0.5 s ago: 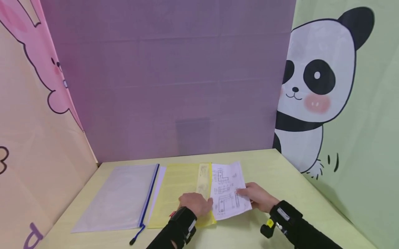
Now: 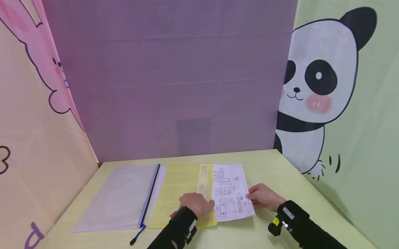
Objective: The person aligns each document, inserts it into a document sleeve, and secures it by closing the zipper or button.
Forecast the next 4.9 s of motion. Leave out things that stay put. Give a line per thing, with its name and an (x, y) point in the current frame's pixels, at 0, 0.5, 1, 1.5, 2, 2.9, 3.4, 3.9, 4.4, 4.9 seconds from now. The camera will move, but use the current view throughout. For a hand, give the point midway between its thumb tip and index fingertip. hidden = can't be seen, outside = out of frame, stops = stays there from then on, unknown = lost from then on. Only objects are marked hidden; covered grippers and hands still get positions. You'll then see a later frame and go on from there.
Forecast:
white sheet with printed diagrams: (224, 192) (221, 191) (215, 190) (216, 192) (215, 192) (205, 189) (201, 189) (199, 189) (198, 189) (192, 189)
right hand: (247, 195) (242, 195) (236, 195) (237, 197) (236, 196) (229, 197) (224, 196) (224, 194) (223, 193) (216, 192)

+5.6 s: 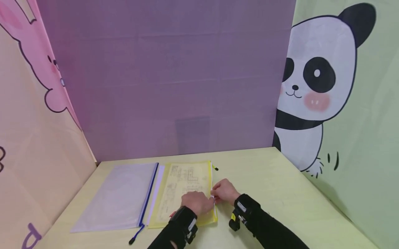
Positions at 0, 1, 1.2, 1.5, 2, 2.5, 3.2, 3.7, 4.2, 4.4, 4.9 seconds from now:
white sheet with printed diagrams: (188, 188) (184, 189) (184, 189) (185, 189) (190, 190) (200, 189) (204, 191) (205, 191) stops
yellow zippered document sleeve: (185, 191) (184, 191) (185, 191) (185, 191) (190, 192) (200, 191) (205, 193) stops
left hand: (207, 201) (210, 203) (210, 204) (211, 206) (210, 210) (213, 214) stops
right hand: (212, 192) (210, 193) (210, 194) (213, 195) (230, 186) (246, 180) (249, 184) (252, 184) (254, 184) stops

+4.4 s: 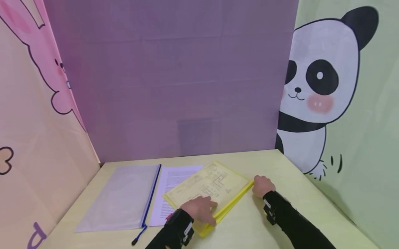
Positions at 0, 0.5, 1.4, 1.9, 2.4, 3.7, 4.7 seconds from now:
right hand: (257, 187) (258, 188) (259, 190) (256, 193) (256, 193) (252, 196) (251, 198)

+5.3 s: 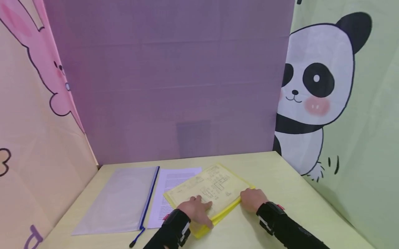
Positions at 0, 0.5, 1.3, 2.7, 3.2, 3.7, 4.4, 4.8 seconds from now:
right hand: (247, 201) (245, 204) (245, 204) (241, 208) (238, 211) (237, 212) (233, 215) (233, 215)

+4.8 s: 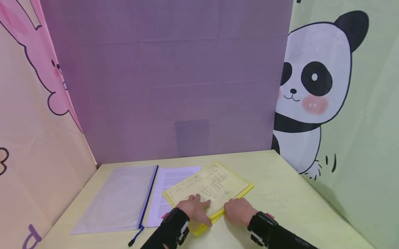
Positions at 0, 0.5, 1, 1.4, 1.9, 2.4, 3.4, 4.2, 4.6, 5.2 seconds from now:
white sheet with printed diagrams: (206, 192) (206, 192) (206, 192) (206, 192) (206, 192) (206, 192) (205, 192) (197, 192) stops
yellow zippered document sleeve: (207, 194) (208, 194) (208, 194) (207, 194) (207, 194) (207, 194) (206, 194) (198, 194) stops
right hand: (231, 213) (230, 215) (226, 218) (223, 221) (222, 222) (217, 225) (217, 223) (231, 206) (233, 199) (233, 200)

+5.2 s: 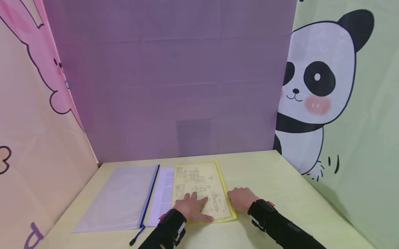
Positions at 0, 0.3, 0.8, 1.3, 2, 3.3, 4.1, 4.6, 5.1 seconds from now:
right hand: (234, 200) (235, 204) (235, 206) (236, 208) (237, 210) (241, 220) (243, 220) (235, 208) (210, 208)

